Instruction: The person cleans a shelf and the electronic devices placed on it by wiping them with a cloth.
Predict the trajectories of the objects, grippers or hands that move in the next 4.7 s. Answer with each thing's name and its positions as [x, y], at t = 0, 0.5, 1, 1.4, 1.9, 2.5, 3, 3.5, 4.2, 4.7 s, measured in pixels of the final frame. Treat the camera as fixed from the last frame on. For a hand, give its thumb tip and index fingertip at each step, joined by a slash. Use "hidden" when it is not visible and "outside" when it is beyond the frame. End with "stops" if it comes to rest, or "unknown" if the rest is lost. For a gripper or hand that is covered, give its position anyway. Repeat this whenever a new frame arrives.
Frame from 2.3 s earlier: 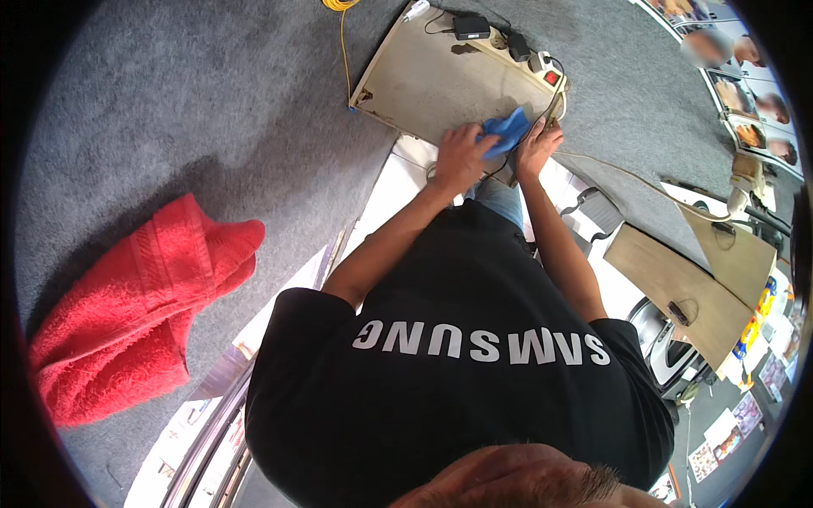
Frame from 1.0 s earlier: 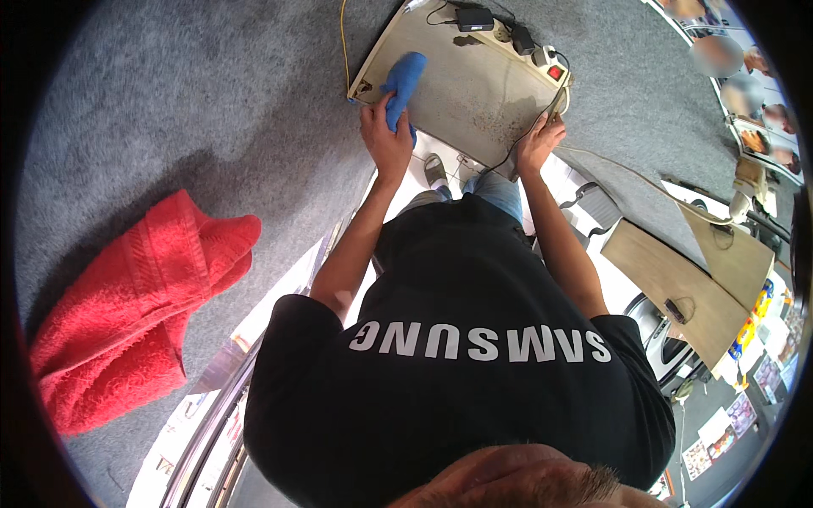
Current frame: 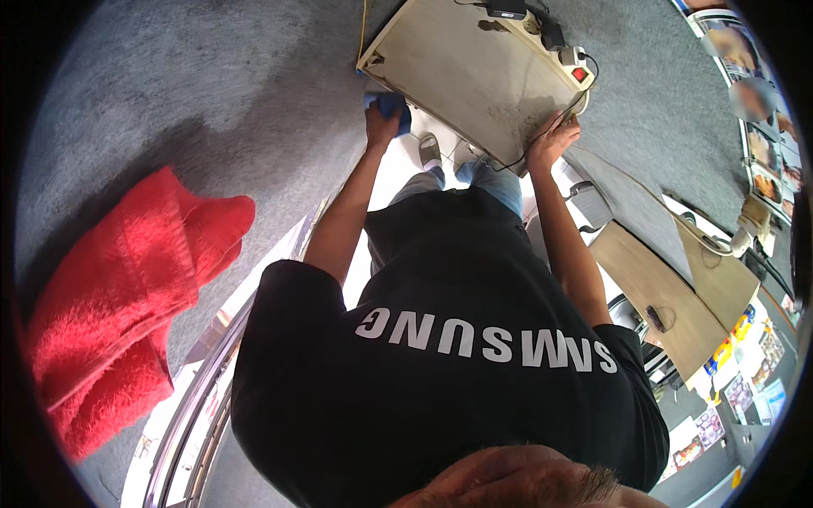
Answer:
blue cleaning cloth: [391, 109] hidden hidden hidden hidden [422, 135] [445, 131] [402, 101] [459, 140] [424, 134]
left hand: [398, 108]/[380, 101] [402, 87]/[389, 73] [471, 139]/[465, 123] [477, 147]/[476, 130] [479, 163]/[485, 146] [407, 141]/[421, 128] [431, 128]/[443, 120] [394, 99]/[395, 88] [477, 123]/[469, 104] [426, 121]/[423, 116]
right hand: [556, 113]/[572, 116] [541, 104]/[556, 104] [557, 118]/[574, 118] stops

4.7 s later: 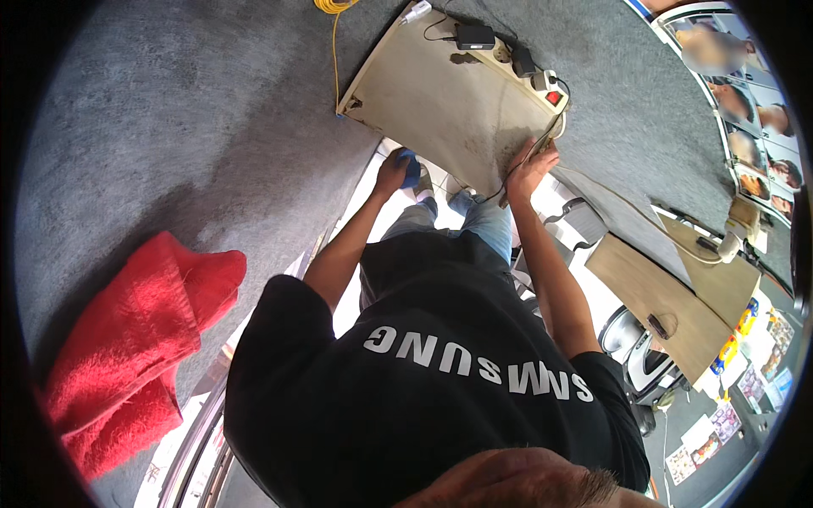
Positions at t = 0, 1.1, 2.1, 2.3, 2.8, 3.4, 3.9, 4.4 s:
blue cleaning cloth: [408, 169] [395, 91] [404, 36] [420, 10] [414, 15] [387, 85] [420, 42] [419, 18]
small white charger: [415, 11] [415, 11] [415, 11] [432, 26] [433, 29] [405, 40] [421, 45] [438, 50]
left hand: [408, 156]/[406, 151] [394, 116]/[392, 99] [398, 29]/[388, 9] [411, 15]/outside [404, 20]/[400, 14] [388, 72]/[373, 68] [418, 34]/[406, 20] [422, 17]/outside

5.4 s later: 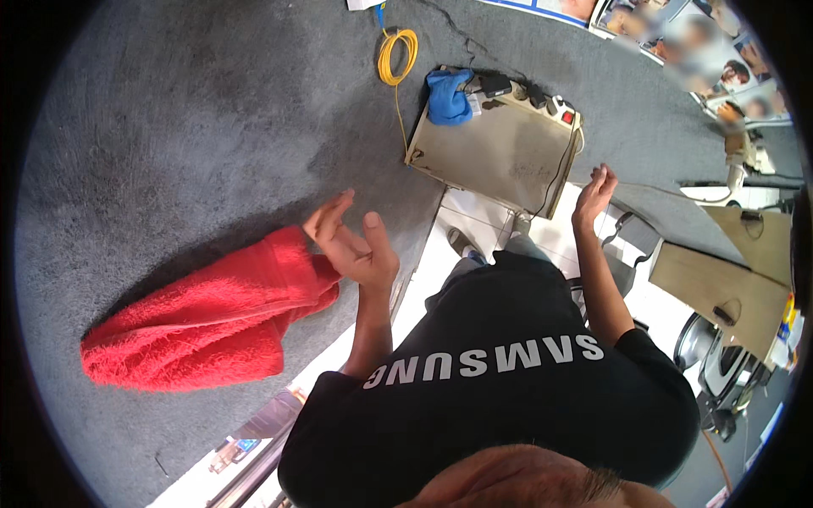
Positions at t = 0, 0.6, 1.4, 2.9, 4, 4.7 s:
blue cleaning cloth: [448, 98] [445, 91] [434, 74] [431, 80] [424, 85] [423, 79]
left hand: [369, 214]/[344, 200] [260, 242]/[235, 242] [297, 235]/[280, 228] stops
right hand: [600, 171]/[599, 169] [449, 86]/[475, 80] [451, 93]/[460, 76] [459, 87]/[460, 88] [450, 92]/[456, 90] [450, 77]/[463, 72]

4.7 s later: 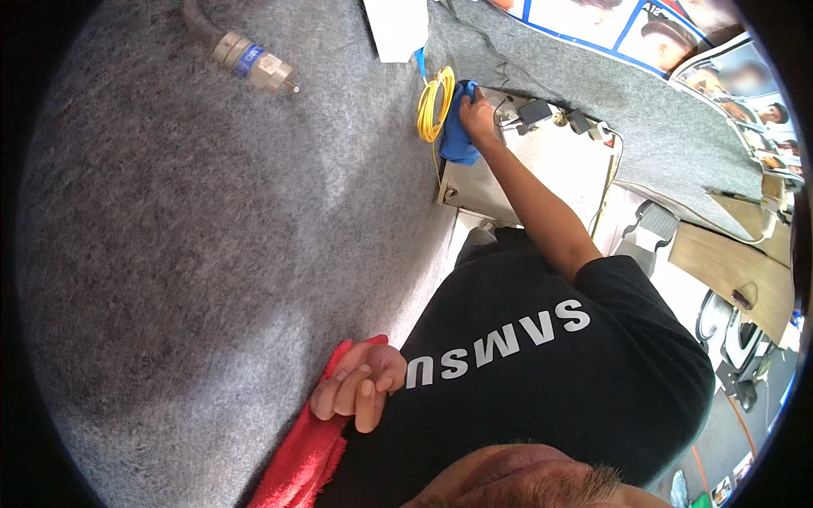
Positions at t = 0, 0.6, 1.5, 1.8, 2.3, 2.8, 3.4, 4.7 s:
blue cleaning cloth: [457, 130] [459, 134] [456, 164] [456, 145] [452, 150] [455, 147] [460, 163] [457, 159]
right hand: [463, 94]/[474, 84] [459, 101]/[483, 86] [458, 148]/[462, 128] [457, 109]/[462, 101] [456, 130]/[457, 115] [454, 120]/[460, 112] [457, 107]/[473, 93] [454, 118]/[456, 115]

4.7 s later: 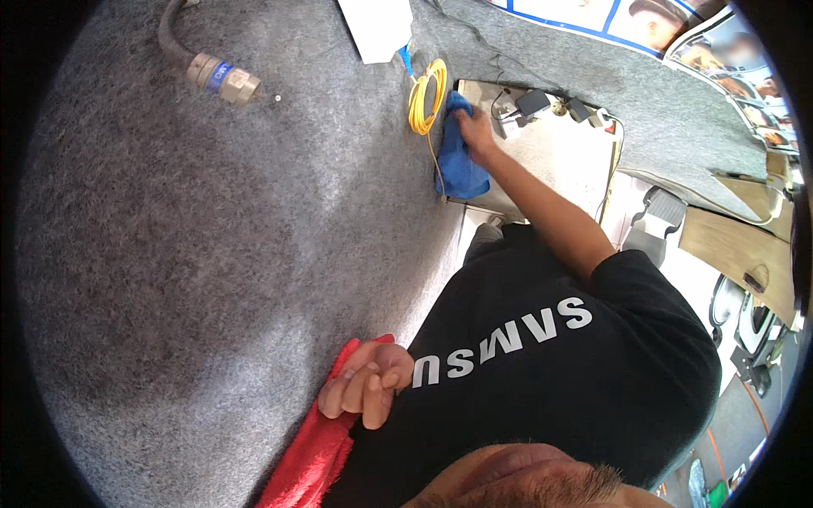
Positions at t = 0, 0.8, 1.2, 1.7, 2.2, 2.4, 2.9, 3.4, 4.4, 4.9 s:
blue cleaning cloth: [459, 155] [468, 157] [459, 166] [494, 182] [546, 170] [544, 171] [546, 184] [505, 178] [544, 214] [478, 202]
left hand: [388, 382]/[371, 380] [388, 382]/[370, 378] [386, 378]/[368, 374] [380, 381]/[362, 380] [372, 380]/[355, 379] [371, 378]/[355, 376] [367, 378]/[351, 378] [369, 377]/[353, 375] [369, 377]/[355, 376] [361, 369]/[353, 372]
right hand: [453, 115]/[455, 111] [467, 116]/[475, 105] [458, 146]/[466, 117] [523, 181]/[510, 158] [573, 156]/[579, 136] [569, 155]/[574, 133] [578, 198]/[600, 184] [507, 195]/[519, 164] [554, 221]/[546, 201] [489, 211]/[477, 192]

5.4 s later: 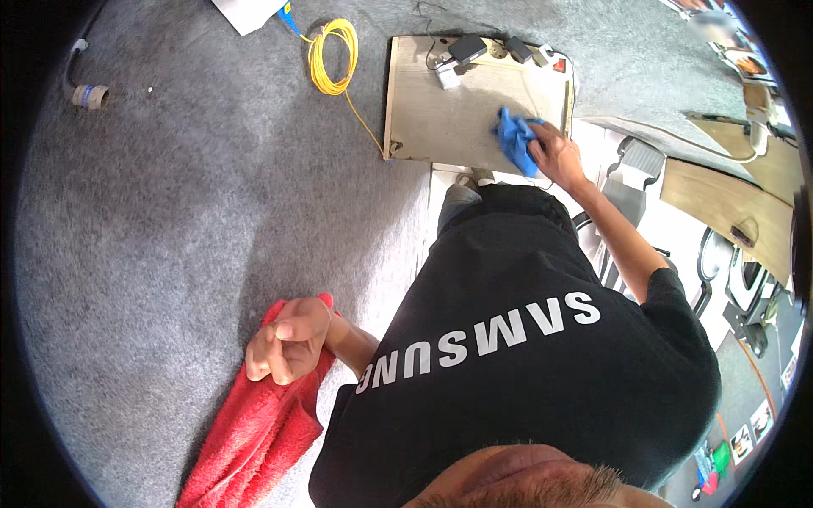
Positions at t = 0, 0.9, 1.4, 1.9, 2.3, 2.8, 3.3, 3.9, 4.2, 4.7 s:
blue cleaning cloth: [516, 140] [390, 97] [419, 141] [481, 129] [493, 134] [527, 179] [503, 278] [498, 250] [483, 246] [500, 204]
left hand: [276, 334]/[271, 335] [279, 328]/[275, 331] [280, 325]/[276, 331] [283, 321]/[274, 327] [275, 304]/[268, 312] [267, 283]/[264, 289] [471, 270]/[467, 234] [482, 256]/[476, 236] [465, 245]/[446, 242] [505, 230]/[485, 208]
right hand: [529, 147]/[527, 135] [397, 106]/[395, 86] [447, 149]/[420, 122] [446, 127]/[423, 105] [445, 164]/[427, 153] [503, 213]/[487, 204] [521, 252]/[506, 237] [520, 244]/[501, 209] [511, 230]/[495, 208] [502, 213]/[488, 199]

